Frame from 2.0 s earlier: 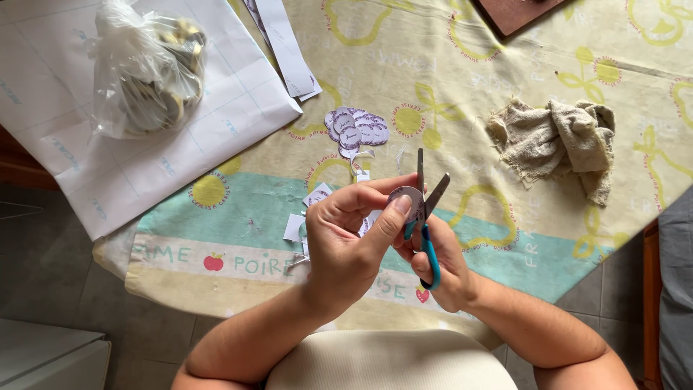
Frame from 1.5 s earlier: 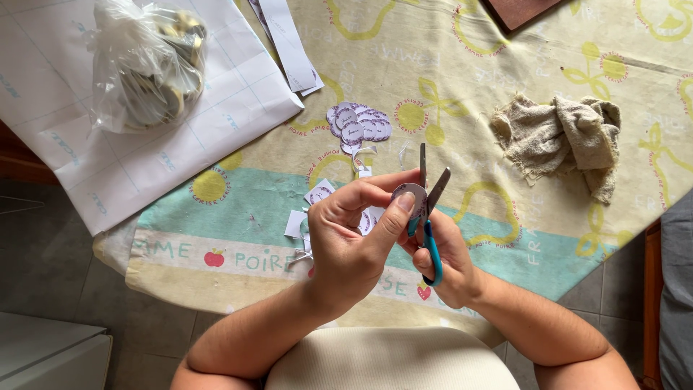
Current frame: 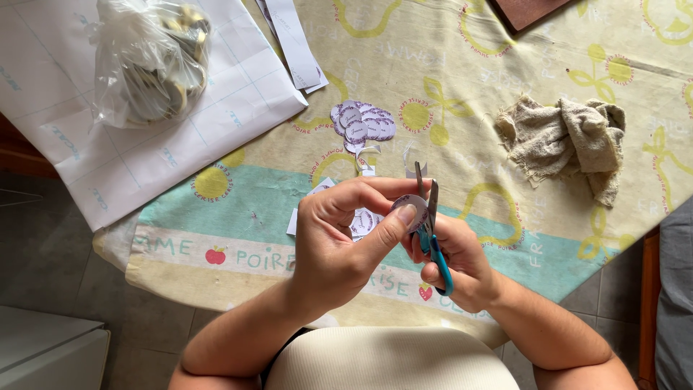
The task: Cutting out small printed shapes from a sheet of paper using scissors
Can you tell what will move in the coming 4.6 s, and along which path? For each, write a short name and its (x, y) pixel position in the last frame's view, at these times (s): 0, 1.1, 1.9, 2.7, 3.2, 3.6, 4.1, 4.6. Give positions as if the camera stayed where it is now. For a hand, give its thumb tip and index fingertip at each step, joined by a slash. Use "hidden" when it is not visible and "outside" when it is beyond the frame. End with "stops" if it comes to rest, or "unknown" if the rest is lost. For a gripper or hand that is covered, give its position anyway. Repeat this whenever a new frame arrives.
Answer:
teal-handled scissors: (429, 230) (423, 242) (427, 242) (424, 246) (417, 247) (473, 230) (488, 211) (476, 216)
round purple-printed paper label: (409, 211) (396, 230) (406, 224) (399, 232) (388, 240) (383, 222) (347, 125) hidden
paper square with purple-printed label: (323, 187) (323, 187) (323, 187) (323, 187) (323, 187) (323, 187) (323, 187) (333, 202)
left hand: (410, 209)/(400, 228) (401, 232)/(392, 244) (410, 224)/(400, 238) (404, 233)/(385, 248) (401, 239)/(373, 258) (391, 228)/(380, 231) (352, 132)/(343, 107) (322, 197)/(324, 174)
right hand: (430, 271)/(424, 262) (428, 289)/(429, 274) (429, 285)/(421, 269) (426, 293)/(426, 273) (419, 295)/(432, 278) (466, 268)/(472, 266) (488, 228)/(468, 251) (472, 237)/(453, 256)

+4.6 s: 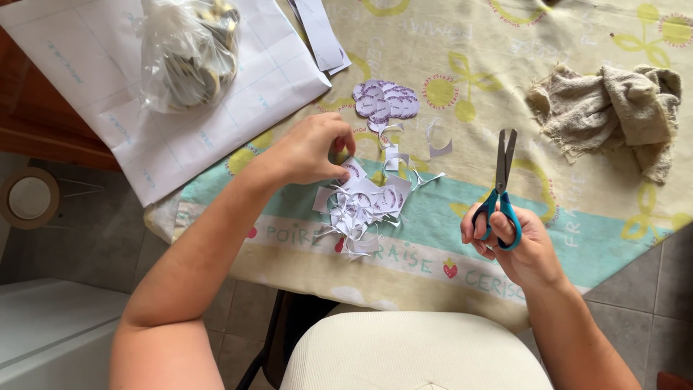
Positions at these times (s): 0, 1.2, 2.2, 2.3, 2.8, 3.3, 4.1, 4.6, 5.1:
teal-handled scissors: (500, 193) (461, 172) (437, 193) (435, 193) (433, 195) (435, 197) (440, 213) (444, 218) (446, 216)
paper square with purple-printed label: (351, 173) (503, 33) (413, 117) (407, 119) (397, 126) (397, 128) (394, 138) (399, 149) (402, 148)
left hand: (345, 177)/(347, 155) (446, 119)/(430, 148) (420, 165)/(411, 190) (418, 165)/(410, 189) (414, 171)/(405, 193) (412, 175)/(407, 193) (413, 184)/(402, 206) (420, 191)/(415, 212) (421, 191)/(410, 207)
right hand: (496, 214)/(477, 234) (459, 210)/(432, 201) (440, 226)/(425, 230) (439, 225)/(426, 230) (436, 229)/(423, 237) (436, 231)/(427, 239) (442, 245)/(439, 249) (447, 249)/(441, 251) (451, 251)/(447, 252)

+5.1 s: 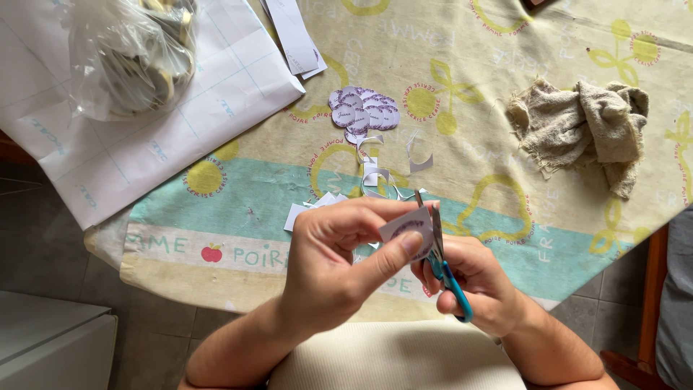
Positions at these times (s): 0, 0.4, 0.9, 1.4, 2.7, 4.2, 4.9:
teal-handled scissors: (436, 256) (425, 233) (426, 230) (432, 243) (437, 240) (442, 255) (440, 250)
paper square with purple-printed label: (408, 231) (406, 199) (406, 207) (410, 218) (420, 221) (420, 234) (422, 227)
left hand: (414, 239)/(402, 257) (416, 211)/(412, 218) (412, 214)/(410, 233) (415, 226)/(413, 239) (422, 225)/(419, 234) (430, 239)/(417, 266) (428, 231)/(423, 247)
right hand: (445, 304)/(435, 292) (425, 268)/(422, 275) (428, 270)/(413, 267) (437, 285)/(425, 279) (438, 286)/(420, 267) (449, 304)/(431, 285) (441, 299)/(411, 264)

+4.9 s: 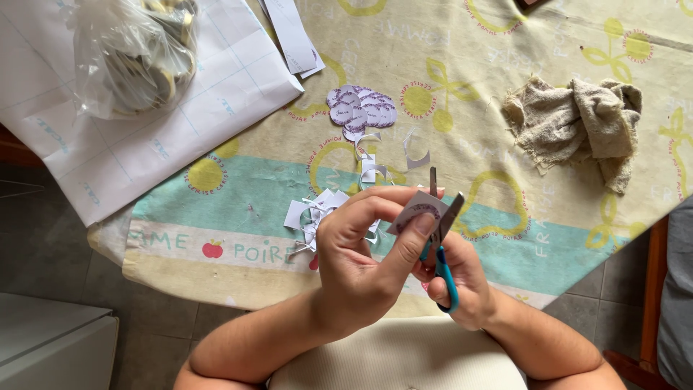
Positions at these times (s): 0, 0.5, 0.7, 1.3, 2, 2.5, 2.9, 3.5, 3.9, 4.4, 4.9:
paper square with purple-printed label: (419, 214) (419, 219) (417, 221) (412, 227) (411, 214) (416, 223) (415, 228) (413, 228) (410, 231) (407, 221) (409, 229)
left hand: (425, 218)/(420, 233) (426, 223)/(416, 245) (423, 226)/(411, 249) (423, 232)/(414, 259) (420, 218)/(415, 229) (426, 227)/(414, 247) (425, 231)/(412, 253) (423, 229)/(414, 249) (423, 230)/(414, 257) (412, 222)/(408, 243) (423, 229)/(410, 258)
right hand: (438, 287)/(410, 256) (439, 286)/(406, 246) (441, 289)/(415, 261) (441, 299)/(422, 277) (433, 289)/(420, 276) (440, 289)/(413, 257) (442, 297)/(435, 279) (439, 293)/(405, 256) (439, 297)/(429, 276) (433, 287)/(407, 255) (439, 292)/(406, 253)

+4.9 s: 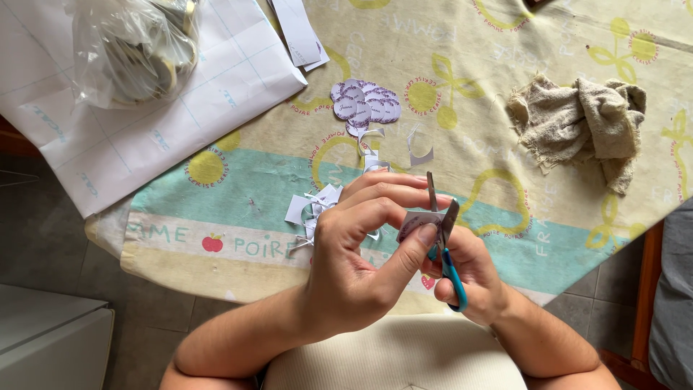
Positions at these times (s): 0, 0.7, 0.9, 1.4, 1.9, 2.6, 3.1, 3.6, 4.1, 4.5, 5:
left hand: (433, 225)/(419, 254) (435, 229)/(425, 250) (436, 230)/(420, 249) (431, 220)/(418, 235) (435, 228)/(423, 242) (434, 223)/(428, 245) (436, 229)/(420, 250) (436, 225)/(429, 243) (440, 233)/(431, 249) (436, 233)/(431, 244) (434, 228)/(430, 252)
right hand: (445, 289)/(411, 249) (447, 294)/(414, 247) (448, 297)/(419, 259) (443, 287)/(416, 255) (448, 292)/(434, 269) (450, 288)/(421, 252) (449, 292)/(422, 259) (449, 289)/(412, 247) (451, 292)/(414, 245) (448, 292)/(429, 267) (449, 295)/(411, 246)

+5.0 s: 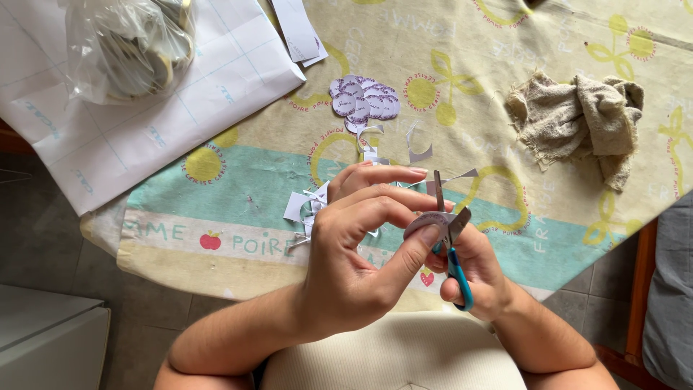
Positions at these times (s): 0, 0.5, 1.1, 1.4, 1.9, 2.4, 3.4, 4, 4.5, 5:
paper square with purple-printed label: (428, 224) (423, 228) (429, 216) (429, 219) (428, 222) (425, 225) (406, 235) (418, 235) (415, 240) (415, 234)
left hand: (436, 223)/(432, 248) (433, 234)/(429, 252) (437, 219)/(429, 229) (437, 220)/(421, 242) (439, 226)/(424, 241) (436, 230)/(424, 245) (423, 239)/(395, 255) (425, 228)/(422, 238) (425, 232)/(420, 245) (430, 235)/(421, 237)
right hand: (450, 291)/(411, 243) (450, 294)/(425, 264) (443, 284)/(416, 254) (442, 280)/(411, 221) (446, 284)/(413, 226) (449, 289)/(416, 253) (442, 298)/(442, 278) (444, 295)/(413, 230) (443, 299)/(422, 267) (443, 297)/(439, 276)

